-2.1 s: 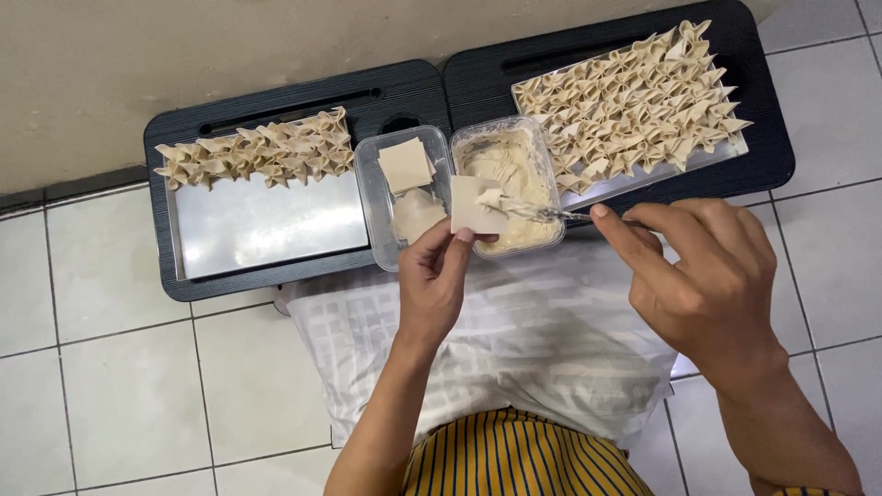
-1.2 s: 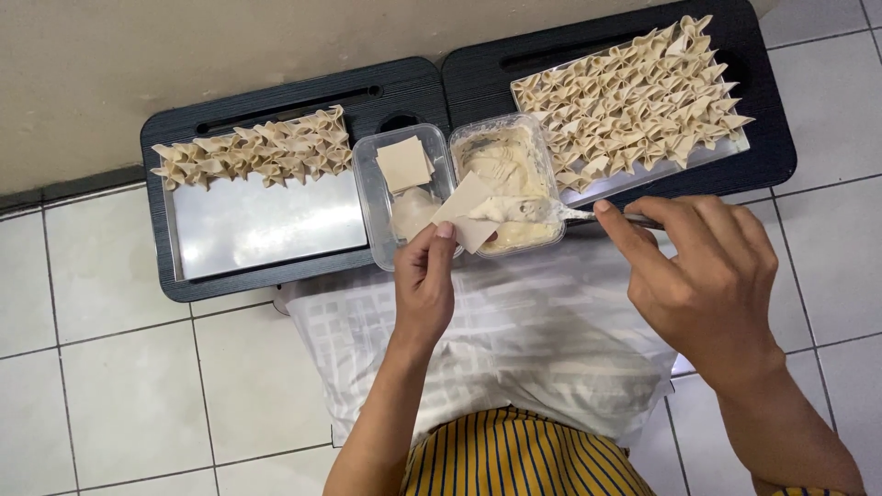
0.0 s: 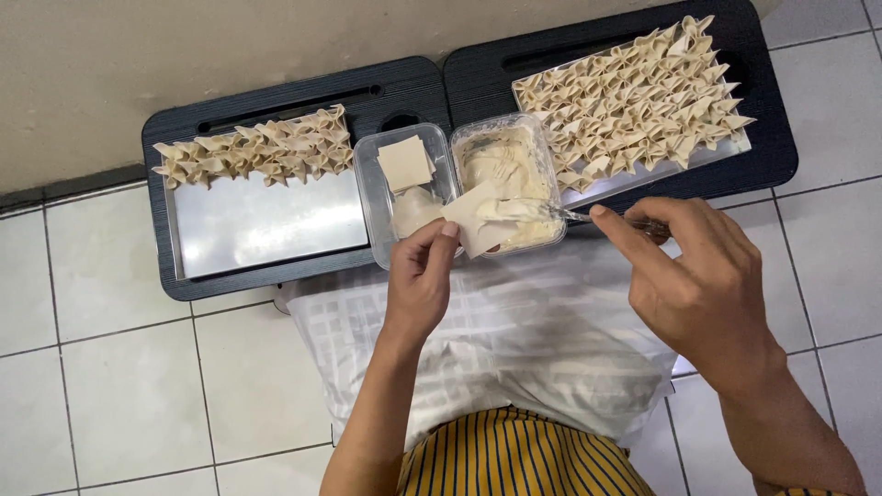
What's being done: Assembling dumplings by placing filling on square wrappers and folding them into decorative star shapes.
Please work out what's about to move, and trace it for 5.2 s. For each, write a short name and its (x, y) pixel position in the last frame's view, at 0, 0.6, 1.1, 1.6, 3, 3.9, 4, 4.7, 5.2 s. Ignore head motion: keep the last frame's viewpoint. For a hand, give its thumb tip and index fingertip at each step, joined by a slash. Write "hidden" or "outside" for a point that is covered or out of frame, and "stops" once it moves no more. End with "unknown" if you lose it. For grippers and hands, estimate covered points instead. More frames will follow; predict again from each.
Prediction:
metal spreading knife: (568, 214) (561, 235) (566, 227) (568, 214) (569, 224) (575, 208) (578, 208) (575, 222) (569, 224)
left hand: (451, 224)/(436, 265) (456, 228)/(447, 269) (451, 231)/(433, 273) (457, 226)/(462, 271) (453, 217)/(460, 265) (458, 227)/(462, 265) (464, 231)/(465, 266) (464, 233)/(483, 263) (452, 231)/(489, 251)
right hand: (676, 237)/(598, 213) (656, 230)/(591, 236) (681, 250)/(589, 223) (689, 250)/(603, 213) (681, 229)/(593, 216) (685, 212)/(604, 200) (689, 217)/(611, 202) (687, 224)/(617, 212) (680, 222)/(594, 217)

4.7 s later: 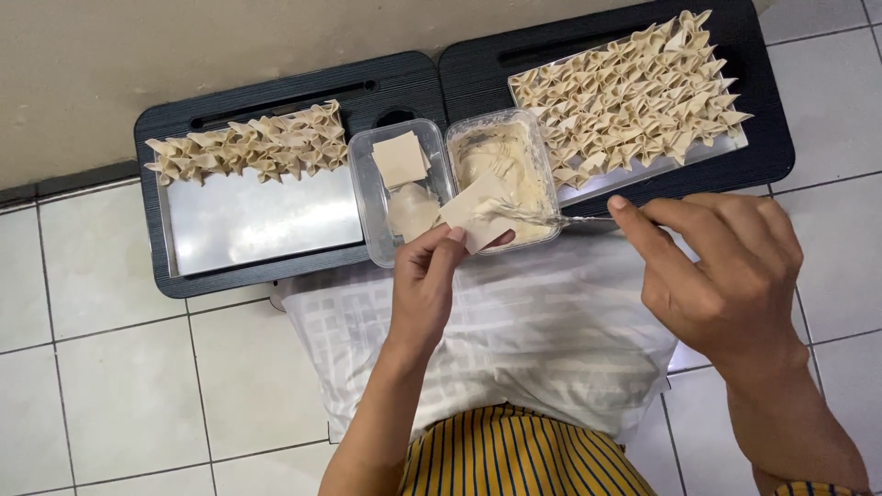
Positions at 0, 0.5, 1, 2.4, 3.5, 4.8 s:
square dumpling wrapper: (477, 212) (474, 218) (479, 222) (479, 218) (482, 229) (480, 210)
left hand: (460, 230)/(479, 260) (447, 228)/(485, 249) (452, 233)/(438, 275) (451, 228)/(469, 268) (459, 233)/(438, 275) (466, 236)/(494, 238)
right hand: (683, 221)/(613, 209) (676, 219)/(590, 214) (690, 210)/(604, 201) (689, 222)/(594, 214) (696, 209)/(607, 213) (684, 216)/(609, 218)

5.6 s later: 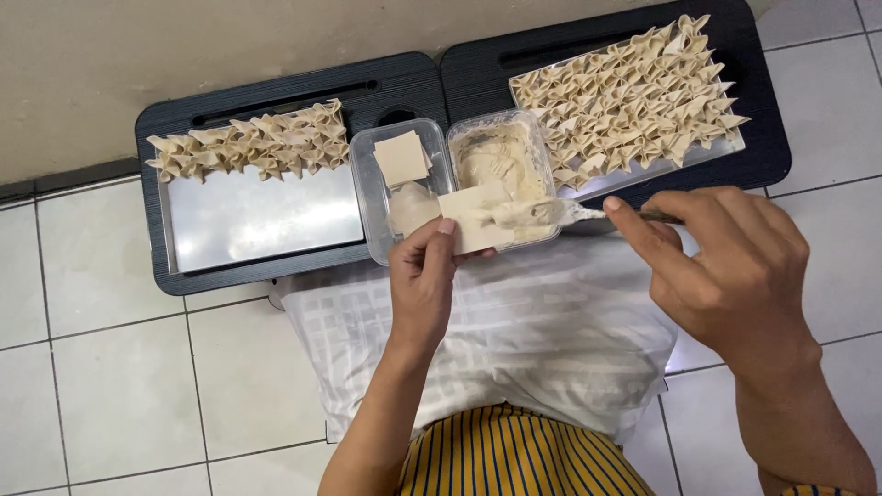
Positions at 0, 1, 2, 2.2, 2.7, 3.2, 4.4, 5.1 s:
left hand: (449, 224)/(456, 271) (465, 236)/(481, 257) (465, 225)/(467, 268) (458, 222)/(453, 267) (459, 226)/(480, 254) (456, 220)/(482, 250) (454, 215)/(481, 242) (454, 219)/(484, 243)
right hand: (688, 208)/(600, 205) (692, 214)/(616, 211) (704, 219)/(622, 219) (708, 221)/(616, 206) (716, 216)/(628, 197) (705, 208)/(617, 190) (701, 192)/(618, 196) (689, 190)/(606, 189)

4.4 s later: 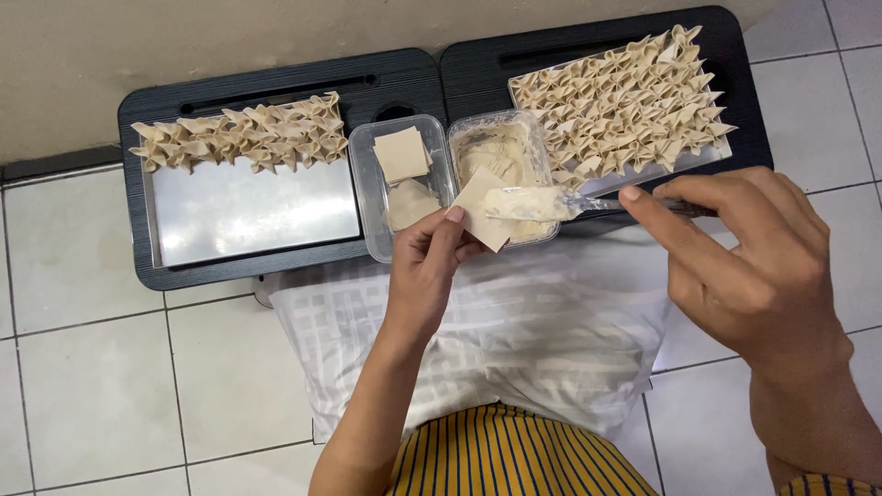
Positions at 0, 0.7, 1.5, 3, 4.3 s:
square dumpling wrapper: (484, 209) (490, 215) (483, 211) (471, 205) (495, 237)
left hand: (457, 211)/(484, 240) (459, 216)/(487, 240) (457, 213)/(479, 243) (443, 208)/(479, 219) (457, 223)/(467, 263)
right hand: (705, 194)/(626, 196) (693, 192)/(613, 189) (730, 197)/(640, 203) (728, 197)/(641, 198) (680, 174)/(612, 190)

